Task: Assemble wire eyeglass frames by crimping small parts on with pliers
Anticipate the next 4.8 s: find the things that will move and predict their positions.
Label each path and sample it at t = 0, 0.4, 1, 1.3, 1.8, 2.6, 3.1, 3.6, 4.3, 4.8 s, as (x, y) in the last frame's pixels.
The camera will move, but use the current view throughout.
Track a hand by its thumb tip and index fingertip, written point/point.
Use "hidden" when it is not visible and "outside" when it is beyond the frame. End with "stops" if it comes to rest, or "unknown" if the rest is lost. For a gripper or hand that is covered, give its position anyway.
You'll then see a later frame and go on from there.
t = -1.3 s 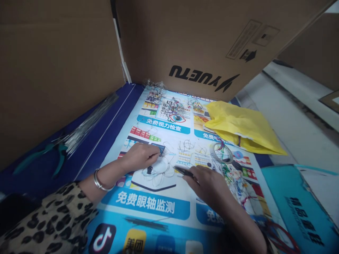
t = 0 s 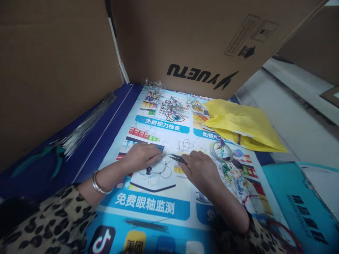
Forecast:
dark needle-nose pliers: (180, 159) (183, 161) (181, 163) (178, 165) (177, 165) (174, 171) (176, 172) (180, 169) (183, 167) (173, 159)
thin wire eyeglass frame: (161, 166) (161, 165) (161, 166) (159, 167) (159, 168) (157, 174) (157, 174) (160, 171) (162, 169) (162, 168)
left hand: (160, 155)/(157, 157) (159, 155)/(157, 156) (158, 154)/(156, 156) (158, 155)/(157, 157) (159, 155)/(158, 157) (160, 162)/(158, 163) (159, 162)/(158, 163) (157, 160)/(158, 161) (156, 157)/(156, 158) (156, 156)/(157, 158)
right hand: (181, 163)/(184, 162) (182, 163)/(184, 166) (180, 166)/(181, 167) (177, 167)/(179, 168) (176, 169)/(177, 168) (173, 174)/(176, 173) (175, 176)/(179, 174) (179, 173)/(179, 171) (182, 170)/(185, 171) (172, 164)/(172, 157)

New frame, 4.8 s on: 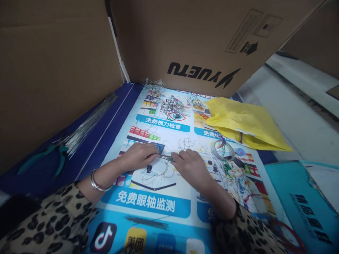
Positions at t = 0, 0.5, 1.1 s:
right hand: (173, 163)/(172, 156) (173, 163)/(173, 158) (171, 165)/(173, 163)

